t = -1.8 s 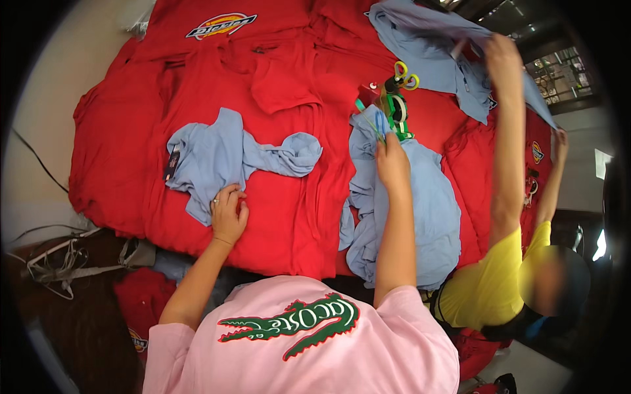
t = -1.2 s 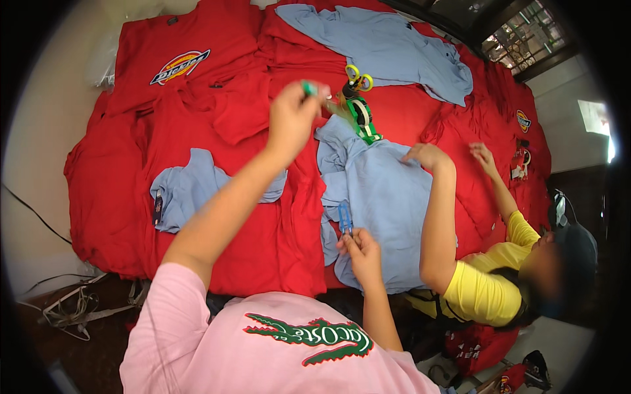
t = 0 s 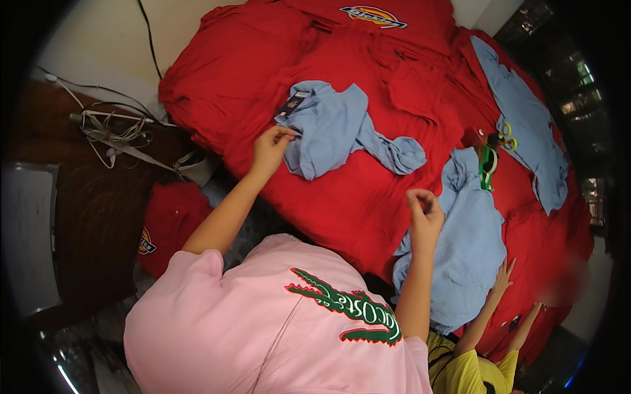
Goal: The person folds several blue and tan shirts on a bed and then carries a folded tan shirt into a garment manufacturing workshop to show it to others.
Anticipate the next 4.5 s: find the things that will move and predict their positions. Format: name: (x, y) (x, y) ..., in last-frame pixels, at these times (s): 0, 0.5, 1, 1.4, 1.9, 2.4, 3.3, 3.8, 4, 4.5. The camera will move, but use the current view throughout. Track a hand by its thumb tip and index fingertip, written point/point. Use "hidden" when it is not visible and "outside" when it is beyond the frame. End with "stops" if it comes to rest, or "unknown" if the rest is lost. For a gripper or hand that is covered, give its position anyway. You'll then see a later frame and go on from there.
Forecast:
light blue long-sleeved shirt: (328, 126) (308, 125) (302, 80) (286, 35) (394, 42) (306, 151) (290, 172) (311, 182) (321, 173) (312, 160)
left hand: (291, 138)/(296, 135) (300, 121)/(305, 113) (315, 84)/(323, 80) outside (132, 4)/outside (218, 179)/(224, 170) (247, 129)/(242, 116) (333, 157)/(330, 150) (338, 130)/(336, 123) (376, 183)/(388, 158)
right hand: (407, 194)/(408, 195) (361, 107)/(359, 98) (531, 75)/(533, 46) unknown

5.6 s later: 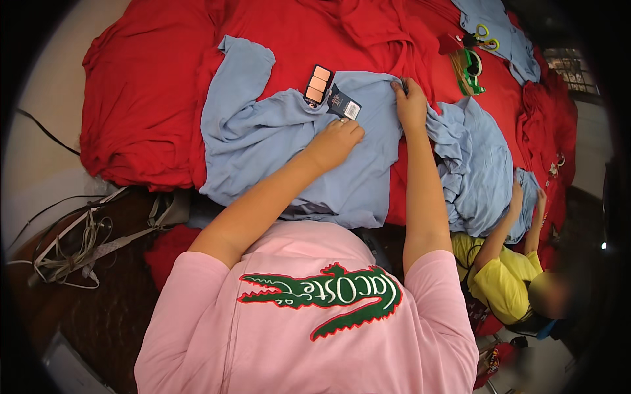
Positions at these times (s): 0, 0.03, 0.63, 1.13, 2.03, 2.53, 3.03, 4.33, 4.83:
light blue long-sleeved shirt: (291, 143) (291, 142) (309, 155) (273, 147) (323, 147) (352, 184) (467, 219) (335, 143) (322, 141)
blue thread snips: (404, 87) (404, 86) (413, 81) (309, 87) (412, 96) hidden hidden hidden (395, 118)
left hand: (359, 142)/(358, 138) (359, 141)/(358, 137) (272, 106)/(264, 95) (203, 96)/(203, 93) (301, 105)/(309, 105) (407, 170)/(420, 129) (366, 228)/(403, 185) (297, 149)/(297, 126) (259, 128)/(242, 93)
right hand: (395, 82)/(401, 83) (395, 82)/(402, 83) (400, 67)/(401, 68) (302, 89)/(314, 90) (410, 98)/(416, 91) (447, 149)/(463, 122) (556, 179)/(565, 168) (400, 133)/(393, 110) (401, 120)/(401, 96)

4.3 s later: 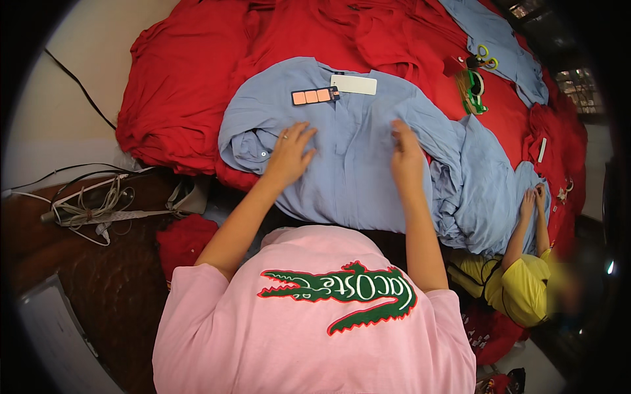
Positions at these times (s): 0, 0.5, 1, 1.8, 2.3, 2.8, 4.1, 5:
light blue long-sleeved shirt: (345, 148) (335, 147) (349, 152) (331, 154) (321, 150) (328, 159) (317, 148) (332, 141)
blue thread snips: hidden (403, 133) hidden hidden (339, 137) (364, 142) (364, 151) (414, 105)
left hand: (312, 151)/(314, 131) (282, 129)/(271, 97) (266, 176)/(257, 173) (250, 166)/(246, 157) (322, 174)/(312, 128) (335, 152)/(338, 136) (293, 201)/(294, 202) (305, 139)/(308, 128)
right hand: (403, 144)/(397, 122) (408, 135)/(409, 113) (434, 198)/(435, 199) (418, 198)/(414, 210) (331, 135)/(340, 137) (356, 141)/(360, 141) (358, 149)/(363, 144) (401, 97)/(403, 97)

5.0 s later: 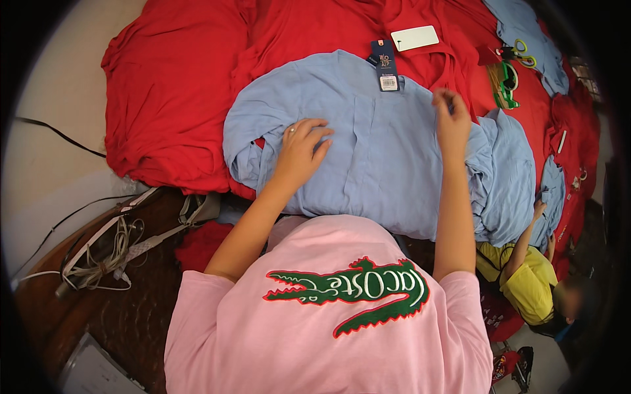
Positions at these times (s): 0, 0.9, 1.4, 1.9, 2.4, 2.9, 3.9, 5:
light blue long-sleeved shirt: (360, 148) (344, 146) (343, 145) (341, 145) (347, 148) (370, 153) (378, 158) (345, 143)
blue thread snips: (450, 104) (378, 121) (376, 115) (375, 113) (398, 109) hidden hidden hidden
left hand: (329, 145)/(330, 132) (355, 105)/(351, 90) (361, 103)/(363, 93) (362, 101)/(362, 88) (361, 100)/(361, 87) (373, 106)/(374, 95) (366, 105)/(368, 93) (438, 178)/(430, 161)
right hand: (436, 95)/(437, 93) (372, 125)/(376, 123) (368, 119)/(374, 118) (368, 114)/(372, 115) (393, 109)/(388, 113) (490, 143)/(485, 134) (529, 180)/(524, 183) (490, 169)/(495, 157)

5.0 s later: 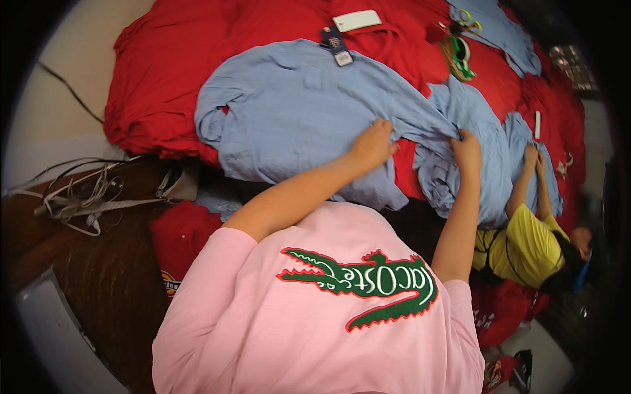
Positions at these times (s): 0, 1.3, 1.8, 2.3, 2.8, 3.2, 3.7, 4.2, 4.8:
light blue long-sleeved shirt: (306, 118) (310, 115) (298, 116) (303, 127) (304, 133) (325, 74) (336, 85) (318, 99) (323, 94)
blue thread snips: hidden (414, 125) (431, 128) (430, 141) (457, 150) (490, 59) (429, 177) (412, 205) (416, 126)
left hand: (397, 147)/(388, 131) (378, 120)/(382, 119) (354, 143)/(358, 135) (213, 116)/(214, 110) (186, 80)/(194, 80) outside (254, 130)/(252, 128) (209, 142)/(208, 146) (243, 81)/(235, 77)
right hand: (453, 139)/(460, 129) (405, 126)/(414, 116) (415, 125)/(418, 118) (417, 134)/(421, 139) (446, 133)/(447, 135) (473, 43)/(473, 45) (419, 170)/(422, 172) (398, 209)/(403, 210) (400, 121)/(403, 124)

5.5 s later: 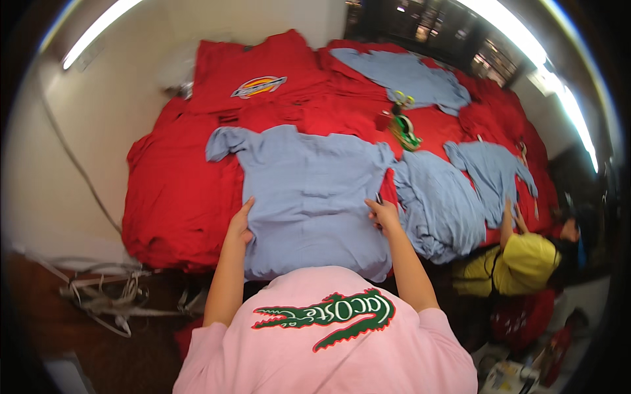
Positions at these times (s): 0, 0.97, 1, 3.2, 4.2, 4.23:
light blue long-sleeved shirt: (311, 197) (141, 140) (140, 141) (176, 197) stops
left hand: (255, 199)/(263, 200) (80, 259)/(80, 248) (84, 261)/(84, 250) (257, 248)/(259, 245) (296, 205)/(290, 202) (299, 203)/(295, 201)
right hand: (367, 202)/(372, 208) (238, 48)/(234, 54) (231, 52)/(228, 57) (367, 252)/(365, 248) (382, 185)/(382, 181) (380, 185)/(380, 179)

